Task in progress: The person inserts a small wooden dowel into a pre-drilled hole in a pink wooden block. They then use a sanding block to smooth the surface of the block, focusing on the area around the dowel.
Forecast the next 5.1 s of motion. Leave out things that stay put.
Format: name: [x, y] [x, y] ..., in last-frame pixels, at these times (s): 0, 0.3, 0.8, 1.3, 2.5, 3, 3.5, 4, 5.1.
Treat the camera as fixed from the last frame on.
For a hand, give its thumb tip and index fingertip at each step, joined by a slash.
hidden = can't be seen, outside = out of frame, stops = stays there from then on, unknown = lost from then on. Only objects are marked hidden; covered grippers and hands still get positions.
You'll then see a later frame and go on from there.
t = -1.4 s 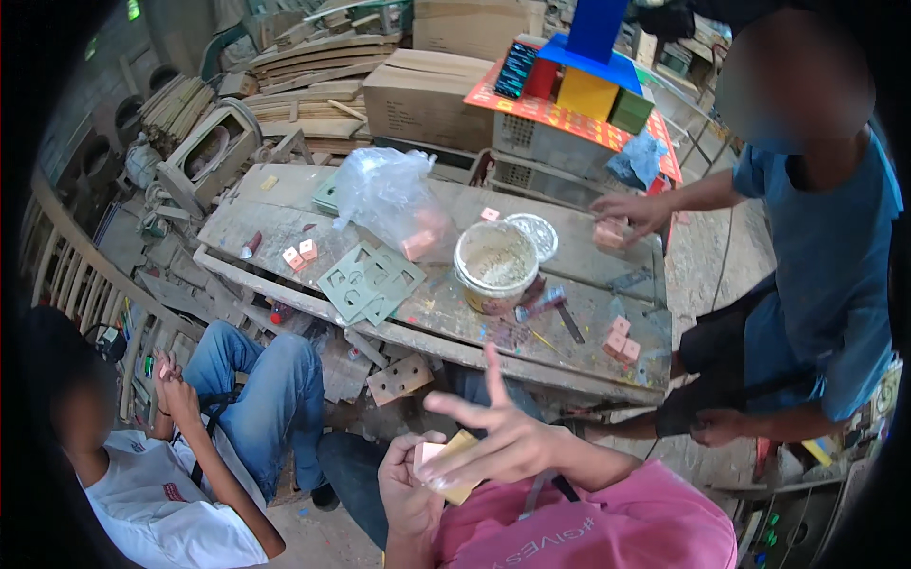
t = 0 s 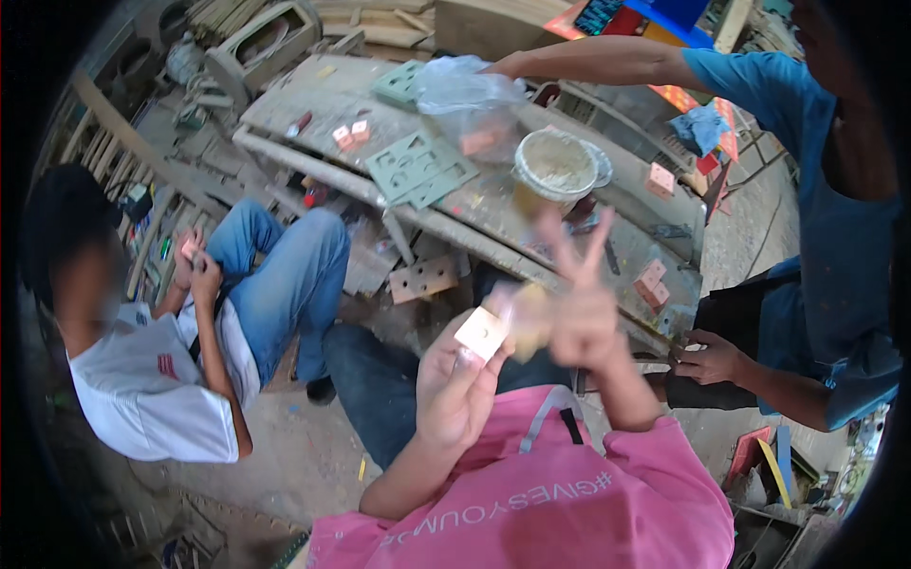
pink wooden cube block: [483, 334] [486, 350] [485, 345] [496, 332] [516, 328] [517, 325] [522, 317] [517, 327] [518, 312]
yellow sandpaper piece: [527, 319] [524, 283] [533, 338] [531, 344] [547, 326] [553, 343] [556, 340] [559, 318] [594, 297]
left hand: [468, 363]/[483, 316] [482, 367]/[473, 311] [499, 363]/[486, 307] [495, 353]/[496, 308] [518, 347]/[521, 305] [528, 351]/[509, 284] [513, 344]/[523, 294] [514, 350]/[526, 296] [503, 338]/[496, 283]
right hand: [546, 315]/[510, 318] [547, 298]/[519, 306] [546, 343]/[516, 354] [550, 344]/[519, 356] [561, 328]/[528, 345] [575, 322]/[540, 337] [564, 325]/[535, 330] [562, 315]/[544, 330] [600, 293]/[575, 293]

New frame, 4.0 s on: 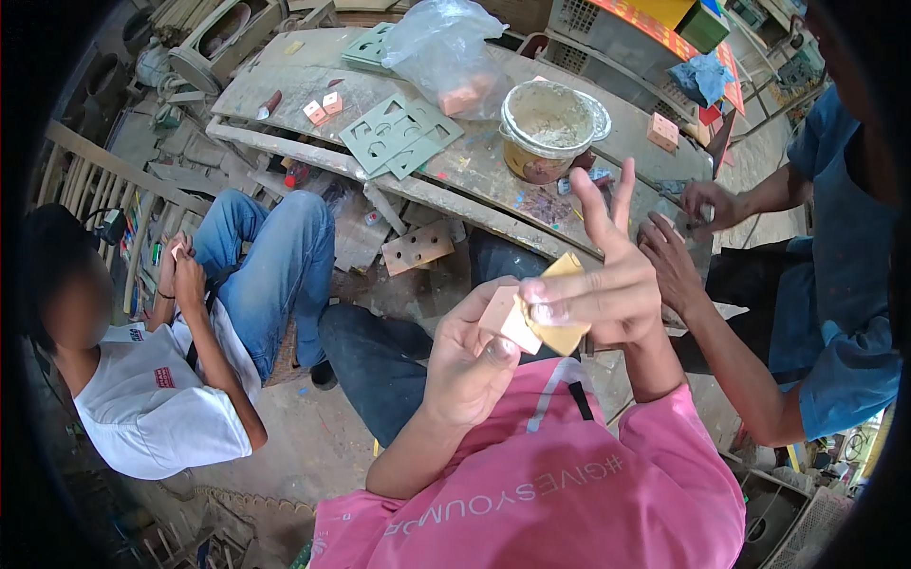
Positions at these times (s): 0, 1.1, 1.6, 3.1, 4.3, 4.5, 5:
pink wooden cube block: [511, 319] [510, 304] [516, 330] [504, 316] [523, 331] [516, 342] [495, 360]
yellow sandpaper piece: [559, 304] [599, 280] [564, 328] [548, 303] [589, 316] [567, 327] [546, 343]
left hand: [507, 348]/[520, 279] [493, 337]/[481, 270] [522, 356]/[514, 284] [502, 356]/[510, 285] [480, 329]/[524, 271] [463, 315]/[520, 301] [426, 306]/[501, 343]
right hand: [562, 302]/[542, 318] [607, 274]/[577, 276] [566, 328]/[534, 340] [536, 321]/[520, 329] [588, 325]/[566, 321] [569, 346]/[547, 341] [556, 357]/[520, 351]

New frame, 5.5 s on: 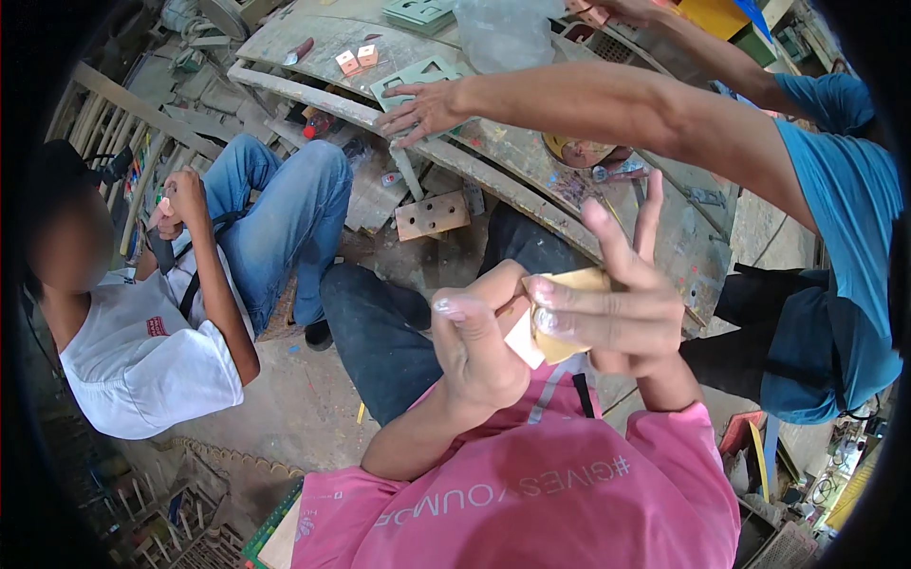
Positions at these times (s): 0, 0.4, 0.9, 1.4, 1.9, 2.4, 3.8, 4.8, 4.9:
pink wooden cube block: [524, 334] [523, 331] [542, 315] [528, 335] [530, 350] [535, 343] [539, 296] [498, 279] [479, 264]
yellow sandpaper piece: [567, 313] [572, 321] [571, 340] [563, 348] [590, 335] [639, 268] hidden hidden hidden
small metal blade: hidden hidden hidden hidden hidden hidden [568, 263] [529, 272] [515, 276]
left hand: [450, 297]/[529, 318] [470, 277]/[517, 325] [504, 290]/[531, 331] [506, 309]/[532, 336] [500, 311]/[531, 341] [464, 299]/[532, 335] [547, 314]/[538, 256] [509, 287]/[494, 254] [500, 282]/[486, 251]
right hand: [579, 311]/[546, 307] [582, 321]/[550, 325] [583, 344]/[556, 351] [584, 350]/[553, 358] [582, 350]/[569, 360] [632, 290]/[612, 275] [560, 294]/[552, 248] [533, 291]/[509, 256] [528, 294]/[502, 262]

